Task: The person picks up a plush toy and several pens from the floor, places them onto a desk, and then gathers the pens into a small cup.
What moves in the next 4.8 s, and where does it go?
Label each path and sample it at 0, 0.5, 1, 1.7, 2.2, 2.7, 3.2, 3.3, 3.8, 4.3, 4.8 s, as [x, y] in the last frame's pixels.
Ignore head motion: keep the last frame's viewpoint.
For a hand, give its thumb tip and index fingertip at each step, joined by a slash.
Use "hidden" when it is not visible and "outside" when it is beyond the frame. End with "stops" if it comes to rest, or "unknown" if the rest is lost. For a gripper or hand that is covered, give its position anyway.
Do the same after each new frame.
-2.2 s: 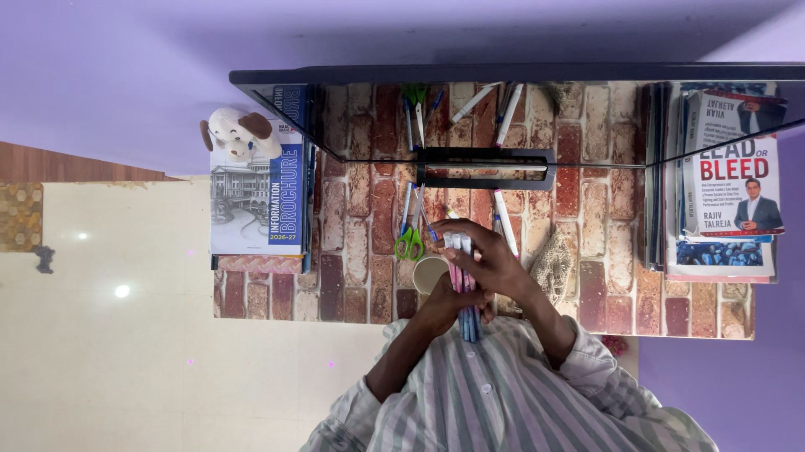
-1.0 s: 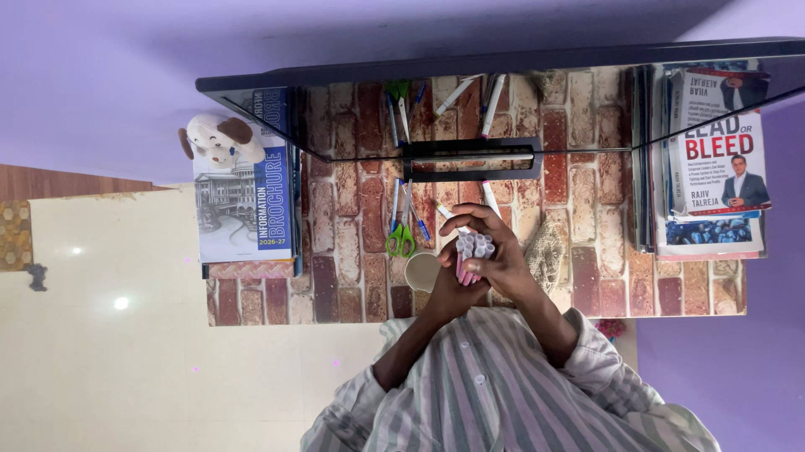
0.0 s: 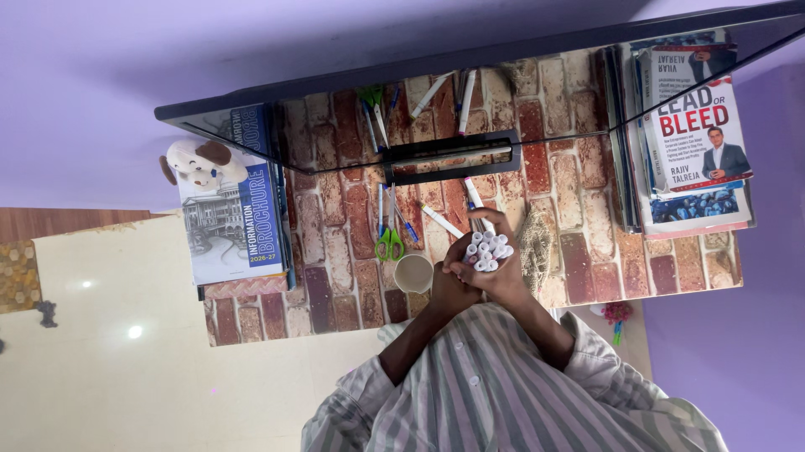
bundle of pink and blue pens with white ends: [487, 252] [508, 245] [527, 255] [624, 222] [592, 234] [594, 230] [586, 232] [585, 231] [614, 233] [634, 237] [549, 253]
left hand: [483, 279]/[483, 271] [498, 273]/[488, 254] [509, 264]/[515, 251] [587, 252]/[586, 211] [577, 224]/[583, 214] [566, 210]/[576, 207] [580, 229]/[580, 221] [583, 231]/[582, 220] [591, 233]/[590, 224] [612, 280]/[602, 280] [543, 280]/[531, 268]
right hand: [454, 267]/[474, 224] [485, 242]/[493, 239] [498, 254]/[511, 252] [602, 213]/[609, 213] [597, 220]/[607, 210] [594, 219]/[606, 205] [584, 219]/[596, 208] [582, 221]/[594, 210] [609, 217]/[621, 214] [636, 218]/[646, 211] [538, 245]/[543, 239]

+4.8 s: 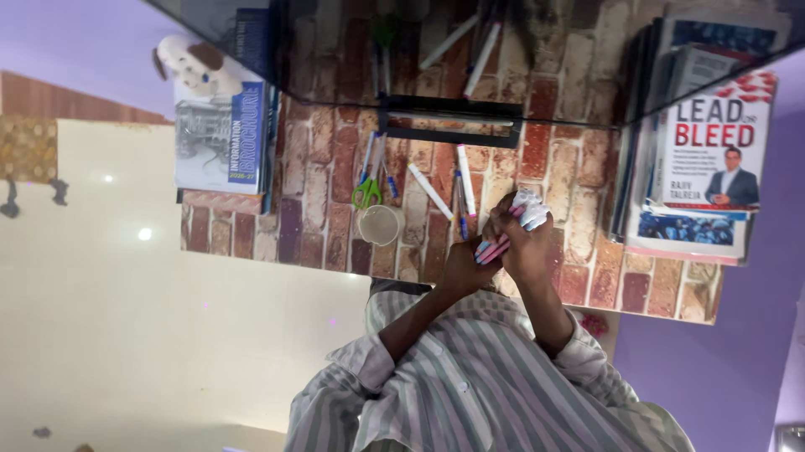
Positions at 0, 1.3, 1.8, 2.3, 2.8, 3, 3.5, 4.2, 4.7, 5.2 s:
bundle of pink and blue pens with white ends: [511, 230] [386, 198] [376, 192] [378, 195] stops
left hand: [501, 257]/[495, 244] [404, 227]/[372, 188] [396, 221]/[368, 189] [377, 206]/[372, 188] [378, 209]/[376, 193] [379, 210]/[376, 195] [371, 203]/[373, 194] [368, 199]/[370, 192] [374, 203]/[371, 188] [376, 201]/[378, 194]
right hand: [496, 214]/[503, 210] [370, 202]/[376, 197] [367, 201]/[367, 177] [374, 206]/[372, 180] [379, 213]/[368, 188] [382, 211]/[370, 185] [382, 200]/[375, 177] [377, 199]/[370, 177] [372, 201]/[369, 180] [385, 202]/[383, 174]

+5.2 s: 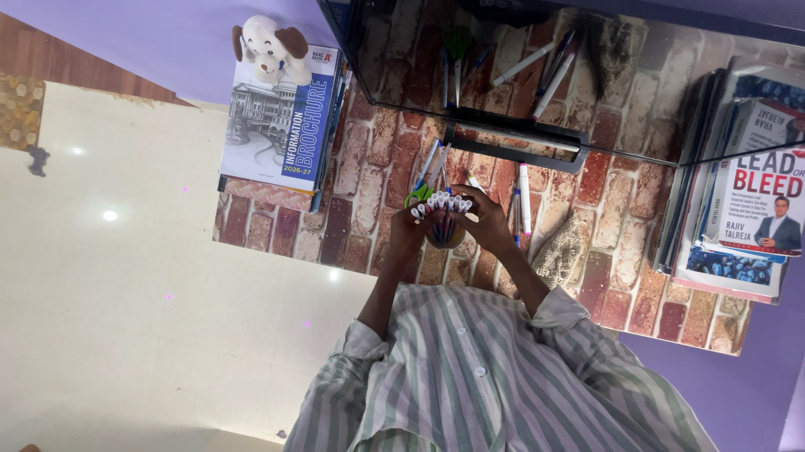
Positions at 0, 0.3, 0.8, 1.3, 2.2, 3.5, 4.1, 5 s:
green-handled scissors: [421, 191] [421, 191] [421, 191] [421, 191] [429, 197] [389, 207] [385, 204] [393, 188]
bunch of blue-capped white pens: [433, 163] [433, 163] [433, 163] [433, 163] [433, 163] [447, 177] [440, 182] [473, 170]
left hand: [439, 214]/[438, 207] [439, 220]/[437, 213] [438, 222]/[436, 215] [410, 244]/[404, 219] [427, 205]/[423, 189] [389, 212]/[387, 198] [428, 200]/[429, 182] [386, 191]/[390, 184]
right hand: [451, 217]/[453, 189] [449, 214]/[453, 195] [450, 222]/[457, 193] [516, 235]/[517, 230] [492, 215]/[503, 203] [467, 189]/[469, 186] [437, 187]/[447, 174] [466, 178]/[461, 180]

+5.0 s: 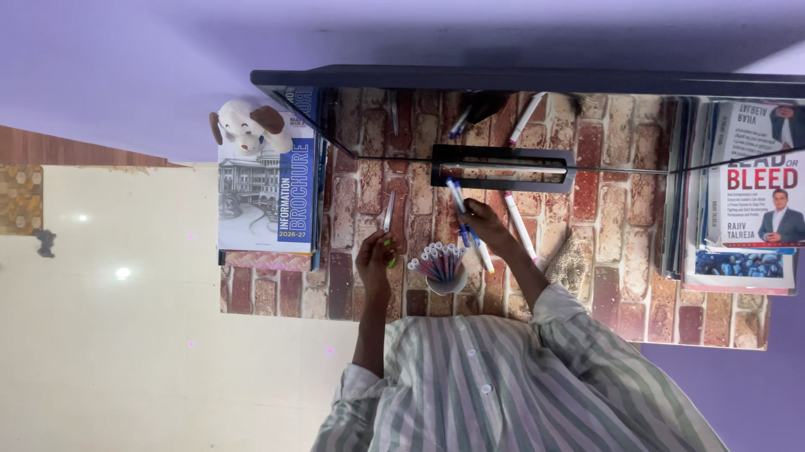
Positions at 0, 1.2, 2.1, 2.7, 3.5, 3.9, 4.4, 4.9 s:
bunch of blue-capped white pens: [462, 211] [506, 327] [478, 289] [468, 319] [459, 278] [441, 281] [440, 271] [440, 268]
left hand: [381, 240]/[384, 232] [517, 262]/[521, 279] [415, 252]/[426, 240] [443, 317]/[445, 303] [434, 295]/[429, 282] [439, 295]/[434, 277] [439, 291]/[432, 275] [441, 289]/[438, 280]
right hand: [458, 217]/[453, 218] [481, 324]/[480, 338] [480, 319]/[484, 332] [484, 333]/[494, 325] [473, 286]/[483, 284] [451, 292]/[451, 281] [465, 292]/[462, 273] [448, 283]/[451, 274]

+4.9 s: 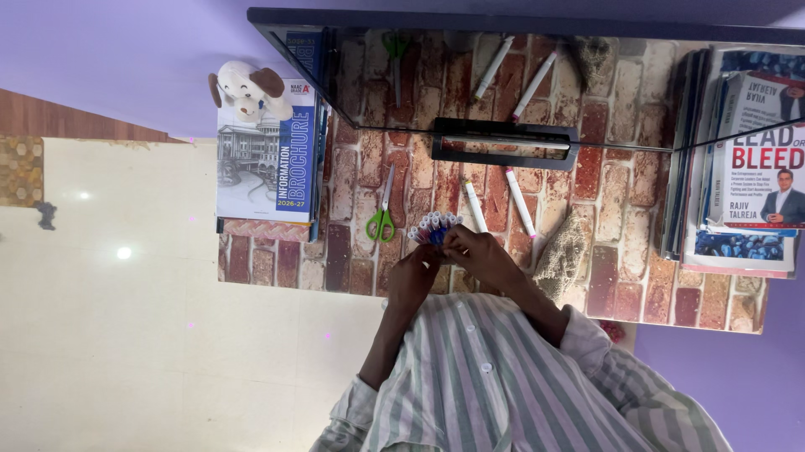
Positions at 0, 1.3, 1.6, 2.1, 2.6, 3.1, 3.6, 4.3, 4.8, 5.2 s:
bunch of blue-capped white pens: [438, 237] [458, 241] stops
white marker with yellow ends: [475, 207] [524, 219] [538, 234] [528, 230] [516, 256] [521, 260] [517, 249] [515, 282] [511, 281] [503, 267]
white marker with pink ends: [521, 203] [514, 218] [527, 228] [520, 225] [506, 244] [491, 227] [498, 212] [495, 205] [507, 210] [498, 220]
beige knitted cloth: [562, 254] [562, 254] [562, 254] [562, 254] [562, 254] [545, 259] [520, 245] [513, 251] [497, 271] [494, 293]
left hand: [439, 259]/[435, 251] [505, 275]/[505, 263] [511, 284]/[500, 241] [508, 285]/[504, 247] [514, 282]/[512, 275] [514, 251]/[523, 243] [513, 237]/[508, 235] [510, 231]/[519, 219] [518, 235]/[528, 227] [509, 240]/[520, 237]
right hand: [446, 254]/[449, 244] [504, 225]/[501, 221] [516, 230]/[513, 226] [509, 220]/[506, 223] [504, 250]/[505, 230] [560, 265]/[557, 269] [511, 258]/[542, 228] [516, 272]/[524, 246] [497, 265]/[511, 251] [489, 304]/[495, 274]

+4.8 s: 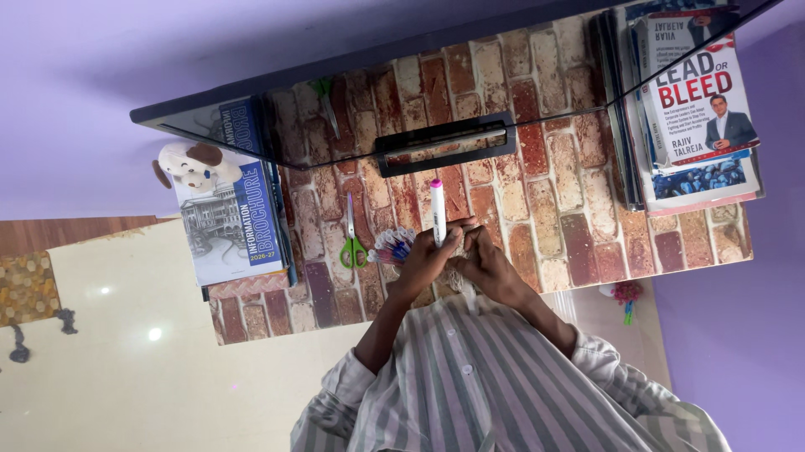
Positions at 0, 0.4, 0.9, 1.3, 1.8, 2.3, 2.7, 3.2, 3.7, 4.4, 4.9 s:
white marker with yellow ends: [463, 279] [454, 267] [451, 284] [462, 268] [476, 248] [504, 247] [481, 270] [445, 252] [367, 273] [392, 264] [387, 268]
white marker with pink ends: [439, 213] [434, 225] [426, 213] [477, 197] [478, 218] [513, 195] [477, 178] [462, 222] [391, 256] [402, 255] [396, 271]
beige knitted cloth: [459, 270] [466, 292] [490, 279] [457, 219] [496, 208] [514, 189] [478, 219] [499, 242] [467, 253] [445, 231] [419, 242]
left hand: [456, 233]/[467, 222] [450, 240]/[463, 234] [452, 229]/[447, 231] [483, 273]/[473, 255] [478, 251]/[488, 258] [505, 261]/[506, 257] [483, 252]/[490, 275] [452, 240]/[463, 224] [380, 260]/[385, 251] [403, 262]/[394, 246] [372, 262]/[384, 263]
right hand: [456, 264]/[465, 248] [461, 304]/[462, 273] [488, 288]/[497, 275] [461, 230]/[493, 201] [505, 197]/[500, 199] [506, 206]/[504, 193] [487, 236]/[486, 235] [508, 257]/[498, 240] [475, 273]/[478, 264] [453, 248]/[466, 245] [432, 267]/[427, 251]

